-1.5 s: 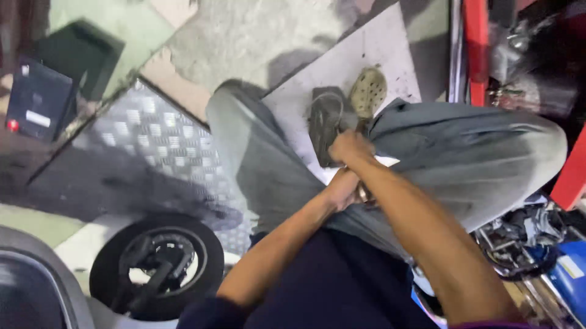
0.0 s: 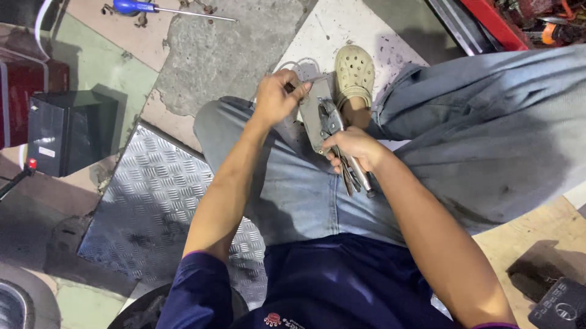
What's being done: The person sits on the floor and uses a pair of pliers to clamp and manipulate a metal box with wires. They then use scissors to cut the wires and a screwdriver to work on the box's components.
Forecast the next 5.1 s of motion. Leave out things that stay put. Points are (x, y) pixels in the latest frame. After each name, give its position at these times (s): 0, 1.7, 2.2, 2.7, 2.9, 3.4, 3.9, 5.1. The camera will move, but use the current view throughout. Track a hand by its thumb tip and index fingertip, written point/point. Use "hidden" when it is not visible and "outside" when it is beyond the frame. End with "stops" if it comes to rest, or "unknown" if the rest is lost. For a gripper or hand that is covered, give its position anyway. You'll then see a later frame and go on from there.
silver locking pliers: (343, 146) hidden hidden hidden (294, 86) (242, 127) (241, 134) (241, 134)
scissors with red and yellow handles: hidden hidden hidden hidden hidden (474, 61) (436, 76) (367, 94)
grey box battery with wire: (314, 111) hidden hidden hidden (329, 118) stops
right hand: (320, 146)/(325, 148) outside unknown

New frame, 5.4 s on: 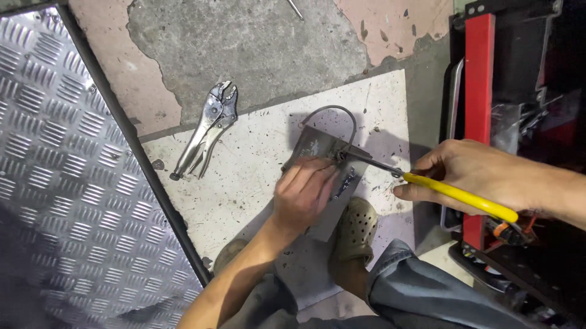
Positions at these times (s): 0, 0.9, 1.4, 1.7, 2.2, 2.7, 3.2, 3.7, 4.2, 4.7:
scissors with red and yellow handles: (417, 180) (425, 181) (425, 190) (415, 188) (421, 183) (397, 190) (403, 191) (395, 202) (377, 203) (376, 200)
left hand: (337, 173)/(334, 168) (336, 170)/(332, 168) (336, 170)/(330, 166) (337, 162)/(337, 147) (334, 165)/(334, 162) (337, 163)/(336, 161) (352, 157)/(343, 145) (353, 158)/(340, 159) (342, 160)/(342, 155) (356, 163)/(345, 142)
right hand: (394, 194)/(409, 206) (406, 196)/(434, 202) (433, 190)/(415, 178) (418, 187)/(407, 176) (402, 194)/(412, 199) (383, 196)/(392, 197) (384, 196)/(385, 197) (379, 202)/(380, 224) (368, 208)/(353, 215) (364, 191)/(363, 196)

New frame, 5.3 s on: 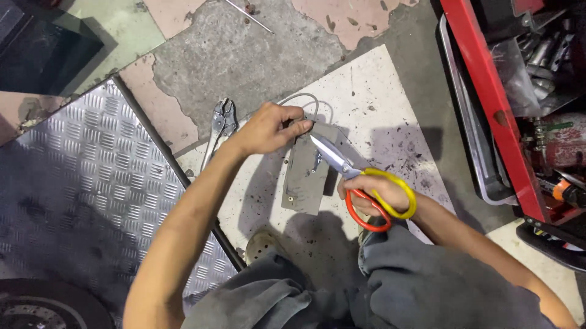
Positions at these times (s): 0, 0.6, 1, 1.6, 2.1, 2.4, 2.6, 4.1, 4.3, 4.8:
scissors with red and yellow handles: (361, 179) (359, 177) (355, 177) (345, 182) (356, 178) (377, 163) (378, 168) (351, 112) (337, 101) (359, 123)
grey box battery with wire: (309, 169) (309, 169) (309, 169) (309, 169) (309, 169) (309, 169) (309, 169) (288, 168) stops
left hand: (311, 126)/(294, 131) (312, 129)/(293, 133) (311, 129)/(295, 134) (309, 128)/(294, 137) (306, 118)/(294, 135) (307, 127)/(300, 141) (301, 140)/(293, 132) (287, 130)/(273, 131) (284, 132)/(287, 125) (290, 120)/(285, 120)
right hand: (343, 181)/(353, 198) (344, 181)/(342, 197) (336, 176)/(338, 195) (326, 179)/(331, 197) (343, 183)/(349, 175) (375, 175)/(380, 149) (382, 183)/(382, 150) (345, 110)/(369, 106) (335, 108)/(353, 100) (360, 114)/(369, 111)

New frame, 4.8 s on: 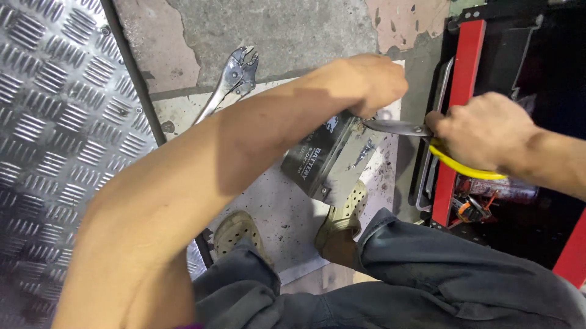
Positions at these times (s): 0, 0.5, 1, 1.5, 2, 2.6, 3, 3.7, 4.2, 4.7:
scissors with red and yellow handles: (438, 134) (400, 171) (428, 155) (442, 142) (444, 139) (422, 176) (433, 172) (444, 156) (430, 162) (426, 164)
grey box battery with wire: (331, 155) (339, 158) (344, 157) (340, 158) (337, 157) (348, 159) (348, 159) (331, 154) stops
left hand: (369, 109)/(364, 106) (381, 105)/(381, 101) (369, 109)/(358, 104) (366, 103)/(360, 108) (370, 104)/(361, 108) (325, 72)/(318, 68) (311, 106)/(319, 90) (307, 106)/(313, 99) (305, 111)/(313, 101) (304, 110)/(307, 100)
right hand: (452, 130)/(446, 127) (382, 178)/(396, 191) (431, 157)/(432, 146) (430, 135)/(455, 155) (427, 139)/(453, 151) (405, 177)/(405, 182) (411, 174)/(425, 193) (425, 161)/(431, 179) (403, 170)/(439, 182) (403, 172)/(439, 184)

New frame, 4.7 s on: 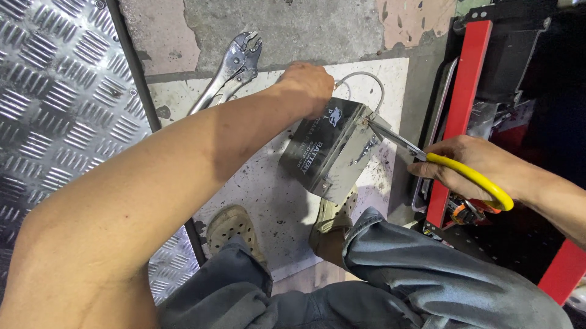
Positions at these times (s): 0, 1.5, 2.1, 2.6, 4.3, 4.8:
scissors with red and yellow handles: (433, 162) (399, 130) (397, 169) (392, 165) (369, 149) (366, 137)
grey box battery with wire: (331, 149) (330, 144) (315, 144) stops
left hand: (308, 101)/(311, 91) (343, 118)/(344, 117) (363, 115)/(357, 110) (355, 146)/(346, 137) (331, 159)/(319, 152) unknown
right hand: (409, 169)/(445, 182) (410, 137)/(407, 131) (406, 174)/(409, 184) (402, 168)/(404, 186) (376, 153)/(377, 139) (370, 154)/(388, 127)

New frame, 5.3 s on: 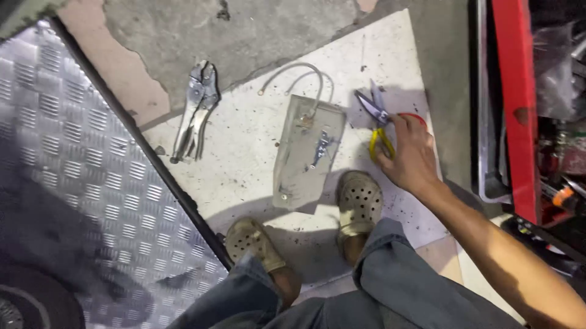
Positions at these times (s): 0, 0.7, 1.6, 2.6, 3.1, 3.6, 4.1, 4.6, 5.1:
silver locking pliers: (197, 110) (193, 111) (300, 158) (298, 96) (300, 68) (304, 65) (293, 86) (293, 97) (326, 39)
left hand: (282, 298)/(240, 276) (203, 143)/(192, 143) (272, 184)/(257, 234) (241, 115)/(207, 141) (264, 108)/(231, 140) (251, 110)/(218, 132) (234, 108)/(204, 127) (300, 115)/(198, 44) (370, 152)/(328, 157)
right hand: (379, 154)/(390, 118) (367, 150)/(366, 129) (291, 174)/(261, 173) (287, 116)/(244, 110) (277, 60)/(240, 76) (278, 104)/(247, 99) (279, 108)/(243, 113) (281, 94)/(261, 108) (298, 90)/(276, 88)

